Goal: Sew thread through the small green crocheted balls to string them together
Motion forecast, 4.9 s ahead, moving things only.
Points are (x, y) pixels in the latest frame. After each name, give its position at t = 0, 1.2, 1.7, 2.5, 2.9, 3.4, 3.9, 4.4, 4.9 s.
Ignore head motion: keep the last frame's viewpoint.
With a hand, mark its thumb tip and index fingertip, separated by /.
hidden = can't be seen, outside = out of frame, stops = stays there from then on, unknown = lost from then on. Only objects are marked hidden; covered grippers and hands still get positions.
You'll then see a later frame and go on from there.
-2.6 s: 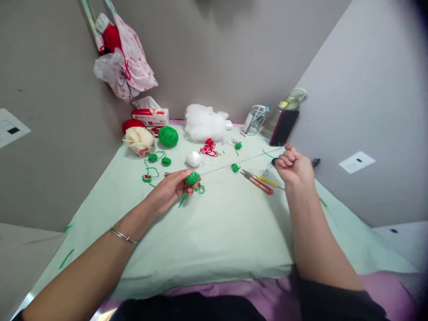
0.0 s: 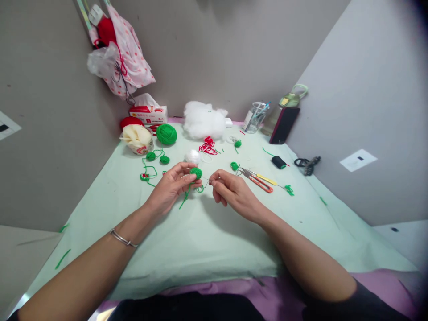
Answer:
small green crocheted ball: (196, 173) (200, 184) (202, 186) (204, 188) (203, 188) (201, 183) stops
needle with black thread: (209, 183) (208, 186) (211, 192) (216, 195) (220, 179) (234, 171) (214, 186) (235, 173) (216, 188)
left hand: (198, 174)/(196, 168) (207, 190)/(202, 183) (207, 191)/(203, 185) (211, 196)/(211, 189) (211, 194)/(209, 187) (203, 179)/(206, 178) stops
right hand: (214, 183)/(212, 188) (203, 189)/(207, 188) (205, 190)/(207, 188) (207, 184)/(207, 187) (233, 157)/(234, 159) (273, 141)/(280, 146) (220, 175)/(219, 181) (267, 141)/(264, 142) (216, 179)/(216, 191)

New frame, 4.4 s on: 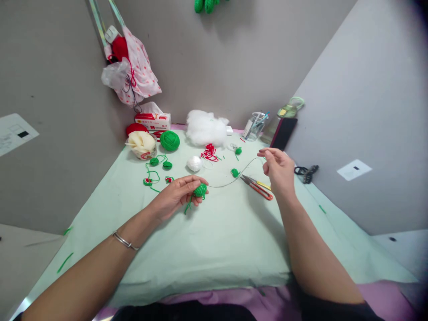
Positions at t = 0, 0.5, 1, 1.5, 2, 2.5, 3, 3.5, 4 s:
small green crocheted ball: (201, 190) (202, 191) (200, 191) (204, 188) (200, 183) (195, 176) (198, 177) stops
needle with black thread: (235, 179) (217, 194) (230, 186) (231, 186) (228, 204) (222, 224) stops
left hand: (203, 181)/(206, 186) (205, 182)/(208, 187) (203, 181)/(205, 186) (204, 191)/(208, 183) (202, 190)/(200, 178) (197, 182)/(193, 170) (201, 182)/(196, 173) (204, 185)/(197, 176) (203, 185)/(196, 178)
right hand: (266, 150)/(263, 151) (217, 186)/(217, 197) (242, 162)/(247, 172) (247, 160)/(252, 165) (247, 209)/(240, 223) (228, 176)/(219, 183) (214, 185)/(213, 194) (210, 188)/(213, 193) (208, 193)/(210, 198)

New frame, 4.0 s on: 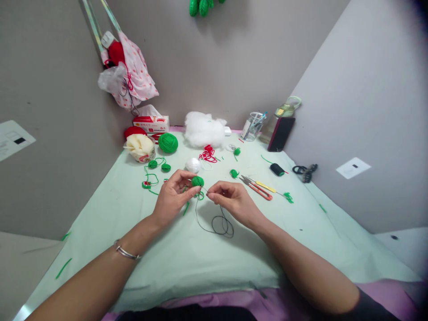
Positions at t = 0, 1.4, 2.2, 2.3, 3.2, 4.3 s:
small green crocheted ball: (197, 182) (200, 189) (201, 194) (200, 192) (201, 193) (199, 185)
needle with black thread: (220, 223) (219, 223) (235, 184) (234, 190) (225, 188) (227, 197)
left hand: (201, 187)/(195, 180) (205, 195)/(203, 187) (205, 198)/(204, 191) (204, 197)/(204, 190) (204, 197)/(205, 191) (202, 189)/(201, 181)
right hand: (207, 195)/(209, 200) (208, 189)/(210, 191) (290, 148)/(301, 153) (265, 152)/(268, 154) (242, 166)/(242, 171) (231, 168)/(224, 176)

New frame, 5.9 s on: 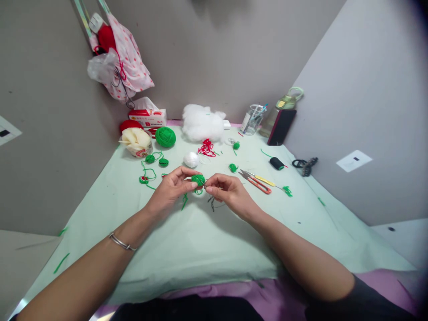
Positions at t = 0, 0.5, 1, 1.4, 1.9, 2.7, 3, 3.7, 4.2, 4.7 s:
needle with black thread: (213, 201) (212, 201) (210, 192) (232, 175) (209, 195) (222, 171) (216, 175) (215, 176) stops
left hand: (200, 182)/(199, 176) (202, 188)/(202, 179) (206, 190)/(204, 181) (203, 189)/(199, 183) (201, 185)/(198, 181) (198, 186)/(203, 179) (199, 182)/(203, 177) (201, 185)/(202, 178) (201, 188)/(200, 180) (205, 193)/(203, 183)
right hand: (204, 189)/(207, 191) (205, 187)/(210, 187) (205, 185)/(205, 186) (287, 136)/(290, 152) (208, 187)/(204, 198) (244, 158)/(239, 157) (226, 173)/(215, 173) (218, 183)/(216, 189) (215, 187)/(214, 191) (210, 186)/(209, 190)

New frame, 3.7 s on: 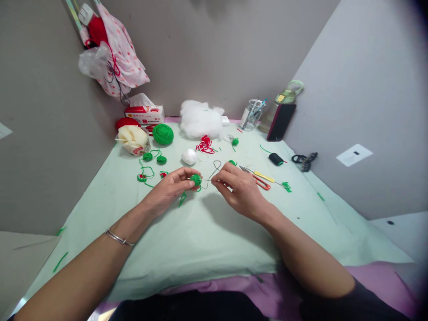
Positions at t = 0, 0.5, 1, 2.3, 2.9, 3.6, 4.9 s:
needle with black thread: (213, 173) (213, 174) (212, 175) (212, 173) (212, 175) (210, 183) (202, 176)
left hand: (198, 182)/(200, 175) (199, 186)/(198, 177) (203, 190)/(201, 180) (199, 185)/(198, 176) (203, 190)/(197, 181) (205, 186)/(207, 181) (199, 181)/(192, 171)
right hand: (216, 180)/(214, 186) (213, 184)/(212, 188) (209, 183)/(207, 187) (218, 181)/(205, 183) (209, 185)/(207, 186) (209, 181)/(204, 183) (204, 180)/(201, 184)

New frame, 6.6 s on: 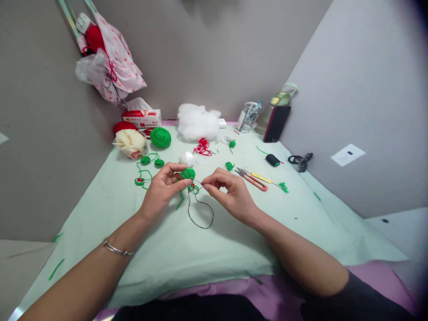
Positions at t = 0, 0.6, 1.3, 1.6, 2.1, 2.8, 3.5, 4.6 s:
small green crocheted ball: (188, 174) (189, 174) (188, 176) (192, 179) (194, 184) (195, 185) (198, 187) (192, 179)
needle with black thread: (201, 210) (201, 210) (200, 211) (200, 210) (200, 211) (246, 172) (227, 174) (204, 186)
left hand: (192, 180)/(185, 171) (193, 178)/(185, 174) (193, 180)/(185, 173) (197, 184)/(189, 176) (197, 189)/(197, 180) (196, 191)/(197, 181) (200, 193)/(200, 184) (195, 181)/(194, 173)
right hand: (205, 186)/(202, 188) (199, 185)/(199, 187) (199, 186)/(194, 187) (197, 185)/(201, 187) (199, 186)/(199, 188) (310, 130)/(315, 132) (239, 152)/(239, 157) (209, 186)/(208, 192)

